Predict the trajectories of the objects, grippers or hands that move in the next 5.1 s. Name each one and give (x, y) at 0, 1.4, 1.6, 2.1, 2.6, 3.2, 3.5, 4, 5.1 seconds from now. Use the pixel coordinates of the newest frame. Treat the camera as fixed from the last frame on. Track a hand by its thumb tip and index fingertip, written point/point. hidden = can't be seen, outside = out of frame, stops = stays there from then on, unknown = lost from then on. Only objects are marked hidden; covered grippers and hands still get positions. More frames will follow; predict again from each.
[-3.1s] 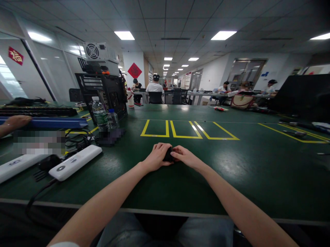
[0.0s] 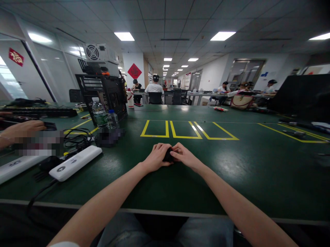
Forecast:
right hand: (171, 153)/(172, 151) (171, 154)/(172, 151) (171, 158)/(172, 151) (171, 160)/(172, 152) (171, 156)/(172, 151) stops

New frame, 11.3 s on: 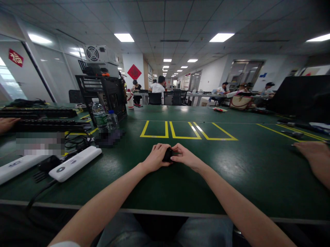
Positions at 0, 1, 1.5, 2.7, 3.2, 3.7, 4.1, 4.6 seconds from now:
black computer mouse: (168, 155) (168, 155) (165, 152) (145, 170) (82, 179) (166, 150) (168, 154) (168, 153)
left hand: (171, 163)/(172, 149) (169, 164)/(172, 149) (171, 158)/(168, 146) (149, 179)/(151, 161) (91, 184)/(94, 167) (170, 160)/(170, 144) (171, 162)/(175, 147) (171, 161)/(174, 147)
right hand: (171, 157)/(172, 151) (172, 163)/(171, 151) (175, 164)/(175, 149) (151, 178)/(148, 166) (88, 181)/(92, 172) (168, 153)/(167, 147) (172, 151)/(171, 149) (173, 152)/(172, 149)

